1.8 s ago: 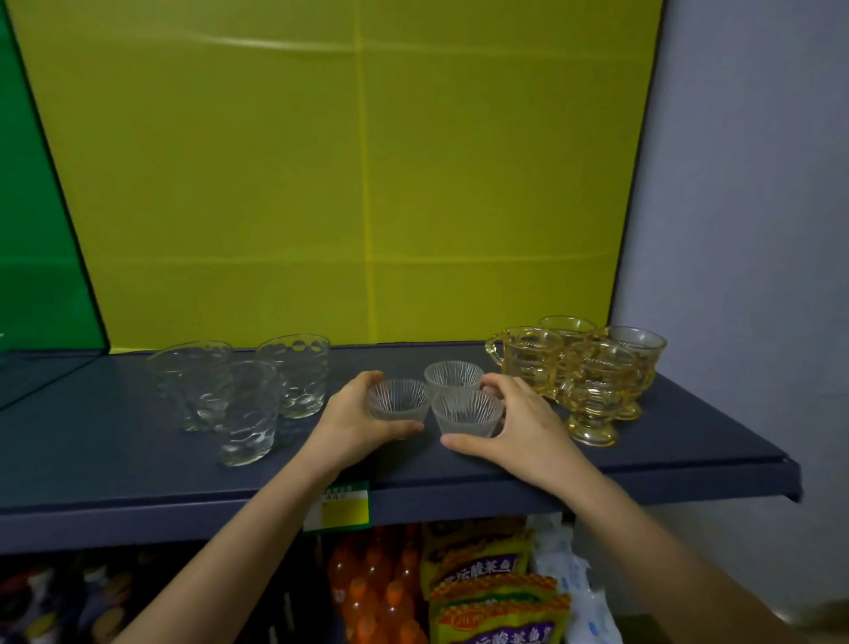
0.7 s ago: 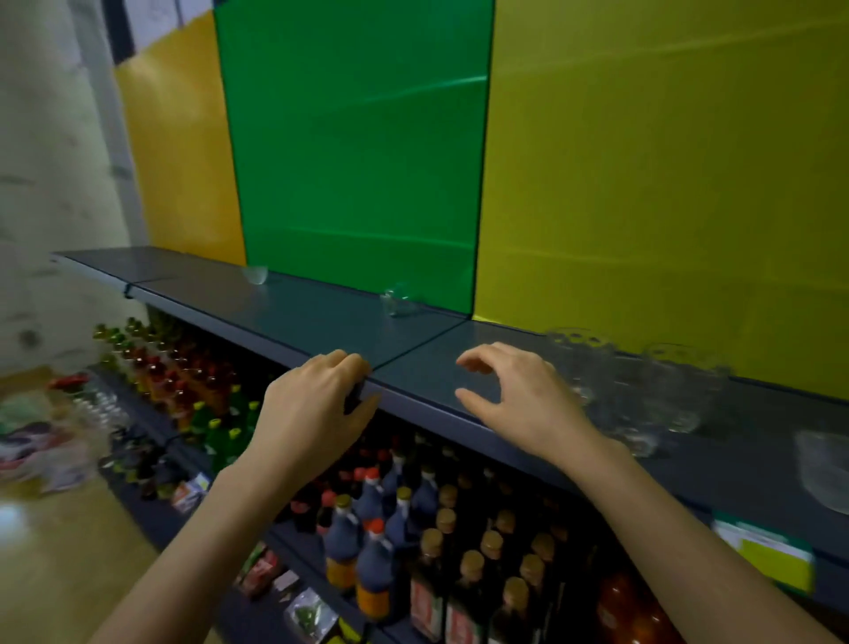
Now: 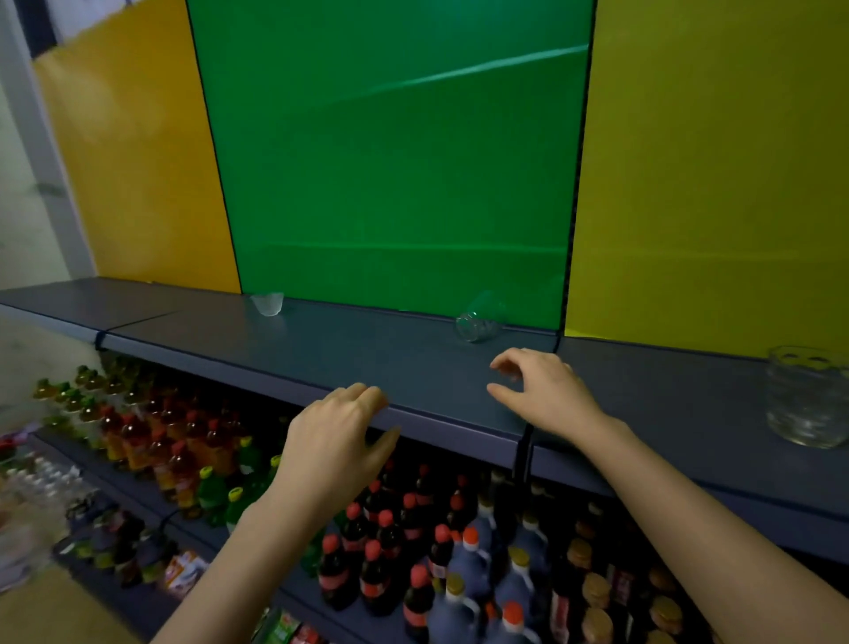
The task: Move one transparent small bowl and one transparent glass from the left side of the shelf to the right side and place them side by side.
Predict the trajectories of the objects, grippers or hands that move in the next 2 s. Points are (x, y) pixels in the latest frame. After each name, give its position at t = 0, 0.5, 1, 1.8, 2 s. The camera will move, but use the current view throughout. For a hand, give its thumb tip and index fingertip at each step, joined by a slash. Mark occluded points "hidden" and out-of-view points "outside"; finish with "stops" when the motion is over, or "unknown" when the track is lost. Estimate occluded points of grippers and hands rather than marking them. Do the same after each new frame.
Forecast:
clear dimpled glass tumbler: (480, 319) (480, 319) (458, 317) (296, 285) (290, 286)
left hand: (399, 423)/(386, 404) (376, 345)/(373, 333) (330, 326)/(327, 319) (272, 302)/(258, 278) (279, 301)/(271, 286)
right hand: (486, 382)/(489, 365) (465, 309)/(511, 313) (428, 307)/(472, 310) (273, 281)/(301, 272) (273, 283)/(292, 269)

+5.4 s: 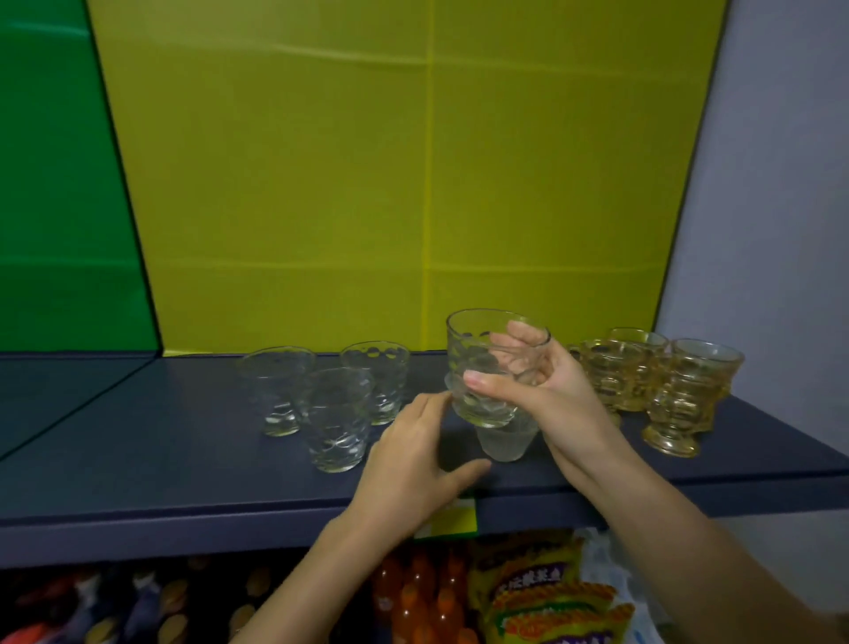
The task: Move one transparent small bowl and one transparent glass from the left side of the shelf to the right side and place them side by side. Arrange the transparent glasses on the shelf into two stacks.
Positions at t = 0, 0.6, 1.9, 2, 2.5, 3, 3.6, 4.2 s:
clear dimpled glass tumbler: (495, 367) (405, 413) (319, 399) (319, 399) (319, 399) (319, 399) (240, 302) (260, 335)
clear dimpled glass tumbler: (279, 389) (279, 389) (246, 380) (236, 377) (183, 369) (150, 369) stops
clear dimpled glass tumbler: (377, 380) (377, 380) (323, 366) (308, 364) (268, 369) (232, 364) stops
clear dimpled glass tumbler: (334, 420) (334, 420) (334, 420) (334, 420) (334, 420) (291, 417) (168, 316) (194, 333)
left hand: (492, 457)/(461, 388) (274, 463)/(260, 451) (222, 403)/(250, 364) (211, 398)/(246, 351) (168, 386)/(207, 336) (271, 442)/(269, 360) (171, 346)/(159, 289) (209, 348)/(183, 310)
right hand: (465, 382)/(496, 323) (367, 429)/(415, 368) (308, 363)/(350, 334) (296, 361)/(338, 333) (257, 356)/(301, 331) (317, 379)/(361, 348) (238, 293)/(292, 259) (233, 326)/(289, 290)

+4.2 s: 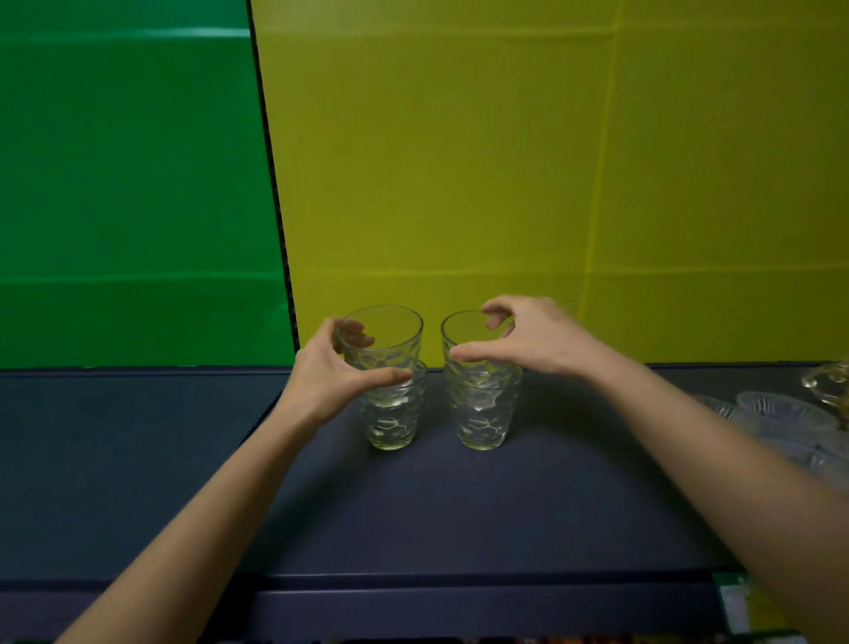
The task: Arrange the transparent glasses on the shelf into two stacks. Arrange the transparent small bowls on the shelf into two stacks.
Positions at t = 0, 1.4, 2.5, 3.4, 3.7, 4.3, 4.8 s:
small ribbed clear bowl: (716, 410) (716, 410) (713, 415) (684, 432) stops
small ribbed clear bowl: (833, 455) (833, 455) (833, 455) (833, 455) outside outside (728, 392)
small ribbed clear bowl: (785, 413) (785, 413) (768, 412) (755, 426) stops
small ribbed clear bowl: (793, 455) (793, 455) (793, 455) (793, 455) (796, 476) (734, 433) (639, 393)
clear dimpled glass tumbler: (480, 361) (488, 396) (459, 395) stops
clear dimpled glass tumbler: (391, 412) (405, 432) (437, 423) stops
clear dimpled glass tumbler: (482, 412) (491, 431) (469, 426) stops
clear dimpled glass tumbler: (382, 355) (396, 394) (425, 394) stops
left hand: (416, 375)/(368, 328) (437, 397)/(370, 336) (765, 419)/(694, 377) outside/(767, 396) outside/(794, 415) (836, 478)/(733, 395) (710, 418)/(621, 361)
right hand: (444, 350)/(473, 303) (481, 385)/(500, 331) (754, 424)/(736, 385) (808, 407)/(760, 374) outside/(814, 396) outside/(805, 371) (717, 410)/(697, 352)

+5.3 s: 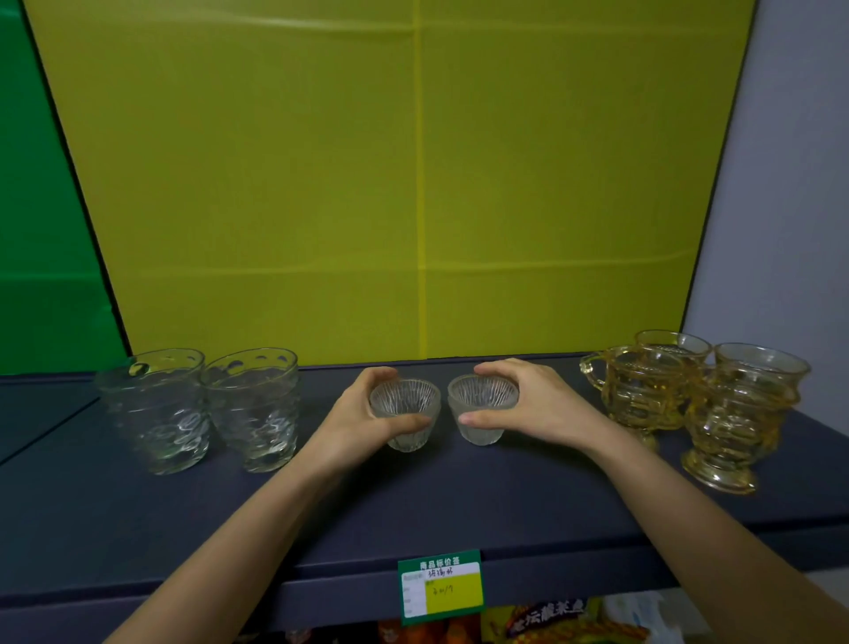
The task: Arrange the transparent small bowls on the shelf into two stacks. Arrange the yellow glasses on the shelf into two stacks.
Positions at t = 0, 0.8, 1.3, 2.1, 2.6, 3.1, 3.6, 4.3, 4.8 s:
small ribbed clear bowl: (483, 402) (463, 403) stops
amber footed glass mug: (645, 394) (645, 394) (645, 394) (645, 394) (645, 394) (645, 394) (638, 407) (605, 412) (611, 409)
amber footed glass mug: (671, 359) (671, 359) (671, 359) (658, 350) (596, 354) (622, 348) stops
amber footed glass mug: (760, 373) (760, 373) (760, 373) (763, 367) (692, 357) (745, 346) stops
amber footed glass mug: (732, 428) (732, 428) (732, 428) (732, 428) (732, 428) (732, 428) (728, 426) (677, 407) (674, 403)
left hand: (434, 421)/(406, 370) (477, 366)/(459, 326) (668, 330)/(645, 311) (683, 346)/(641, 326) (616, 347)/(583, 331) (638, 332)/(588, 315) (704, 410)/(616, 353) (652, 418)/(582, 354) (671, 417)/(586, 347)
right hand: (457, 419)/(468, 365) (524, 351)/(512, 312) (752, 320)/(723, 299) (756, 348)/(715, 322) (674, 343)/(640, 318) (729, 320)/(686, 309) (811, 442)/(738, 357) (706, 407)/(704, 344) (712, 406)/(698, 336)

